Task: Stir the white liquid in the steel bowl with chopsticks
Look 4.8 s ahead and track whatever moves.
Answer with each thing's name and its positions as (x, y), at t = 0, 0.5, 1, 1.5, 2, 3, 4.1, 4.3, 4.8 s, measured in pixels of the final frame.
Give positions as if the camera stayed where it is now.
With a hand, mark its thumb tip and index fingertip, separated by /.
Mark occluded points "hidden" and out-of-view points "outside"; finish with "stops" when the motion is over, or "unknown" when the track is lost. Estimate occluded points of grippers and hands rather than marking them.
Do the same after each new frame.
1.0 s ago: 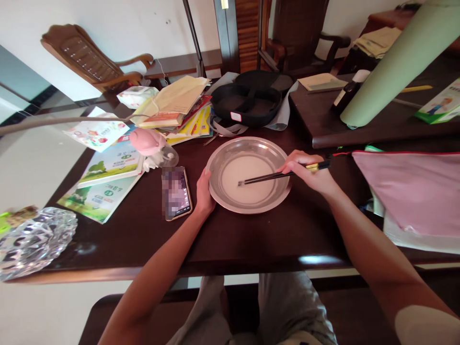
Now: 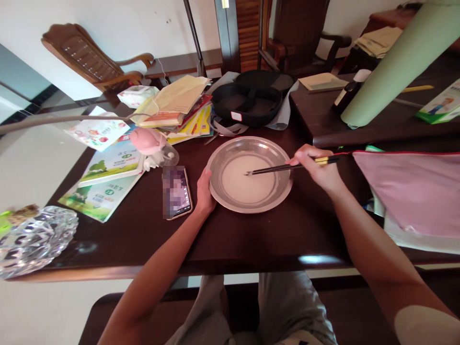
pair of black chopsticks with gold bands: (293, 167) (304, 166) (304, 167) (302, 170) (292, 175) (280, 173) (303, 167) (281, 172) (283, 170)
right hand: (293, 153)/(290, 167) (304, 146)/(300, 166) (305, 147)/(299, 168) (301, 151)/(297, 170) (292, 157)/(289, 174) (278, 167)/(278, 174) (304, 147)/(296, 167) (282, 165)/(280, 174) (281, 163)/(281, 172)

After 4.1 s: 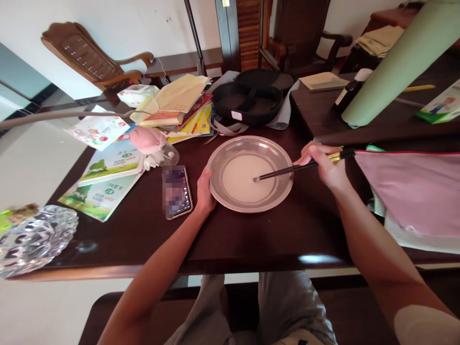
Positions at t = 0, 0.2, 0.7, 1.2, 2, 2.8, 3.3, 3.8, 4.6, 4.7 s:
pair of black chopsticks with gold bands: (304, 167) (282, 172) (283, 169) (289, 167) (282, 171) (290, 175) (285, 173) (283, 171) (286, 174) (284, 169)
right hand: (305, 146)/(297, 166) (282, 164)/(281, 174) (281, 162)/(281, 171) (287, 156)/(285, 167) (281, 164)/(280, 173) (289, 159)/(287, 174) (285, 163)/(283, 173) stops

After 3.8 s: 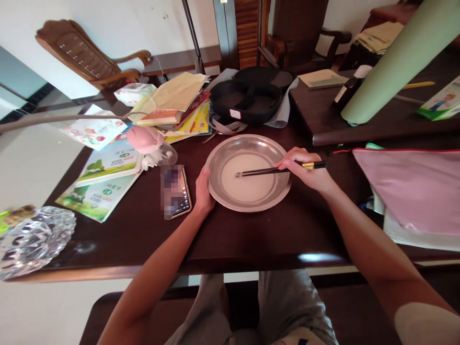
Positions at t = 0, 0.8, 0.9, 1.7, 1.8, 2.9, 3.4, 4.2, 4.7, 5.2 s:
pair of black chopsticks with gold bands: (282, 170) (285, 173) (283, 168) (284, 172) (286, 166) (301, 169) (295, 171) (303, 167) (297, 171) (288, 174)
right hand: (282, 161)/(281, 170) (286, 160)/(284, 173) (283, 160)/(282, 170) (283, 160)/(283, 171) (283, 157)/(283, 167) (300, 150)/(296, 168) (293, 154)/(290, 171) (303, 147)/(298, 167) (296, 152)/(294, 170) (286, 159)/(286, 172)

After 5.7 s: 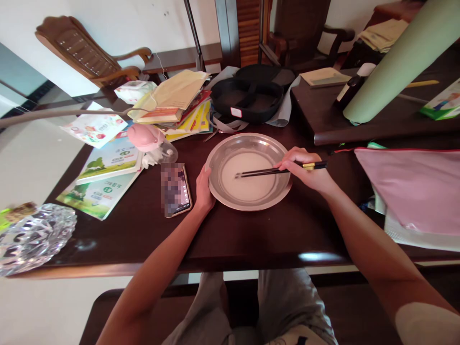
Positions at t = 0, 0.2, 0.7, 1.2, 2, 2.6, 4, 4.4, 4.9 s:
pair of black chopsticks with gold bands: (282, 170) (304, 164) (303, 167) (294, 171) (302, 168) (285, 168) (291, 164) (287, 165) (293, 163)
right hand: (279, 162)/(282, 171) (303, 145)/(297, 164) (304, 147)/(299, 167) (292, 154)/(291, 170) (301, 148)/(296, 167) (283, 160)/(285, 170) (290, 152)/(290, 165) (286, 157)/(285, 167) (293, 150)/(290, 163)

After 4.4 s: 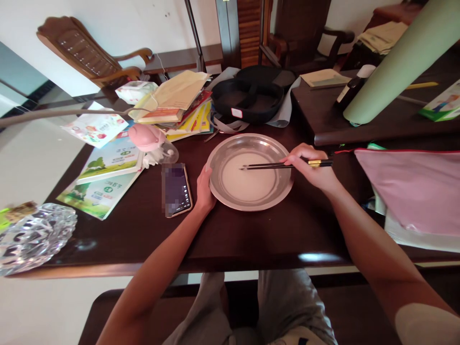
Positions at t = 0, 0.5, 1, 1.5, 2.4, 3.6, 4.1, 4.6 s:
pair of black chopsticks with gold bands: (287, 166) (293, 163) (300, 163) (303, 165) (303, 164) (280, 171) (282, 169) (284, 167)
right hand: (286, 157)/(285, 167) (293, 151)/(290, 164) (297, 149)/(294, 165) (303, 146)/(297, 165) (302, 146)/(296, 165) (278, 164)/(279, 173) (280, 161)/(281, 171) (281, 159)/(281, 169)

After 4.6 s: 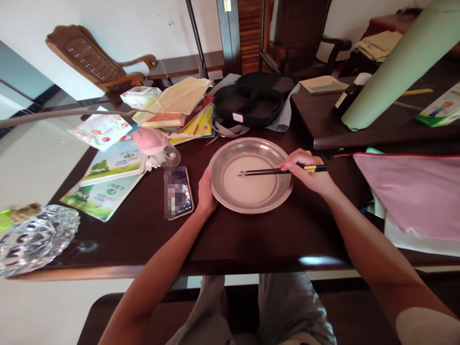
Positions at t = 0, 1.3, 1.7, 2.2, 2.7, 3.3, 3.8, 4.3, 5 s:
pair of black chopsticks with gold bands: (284, 171) (289, 176) (297, 175) (293, 175) (289, 174) (283, 171) (285, 169) (288, 168) (303, 170)
right hand: (282, 163)/(281, 172) (288, 162)/(286, 175) (297, 156)/(294, 174) (292, 160)/(289, 174) (287, 163)/(285, 175) (280, 164)/(280, 172) (282, 163)/(281, 171) (286, 159)/(284, 168) (303, 150)/(299, 170)

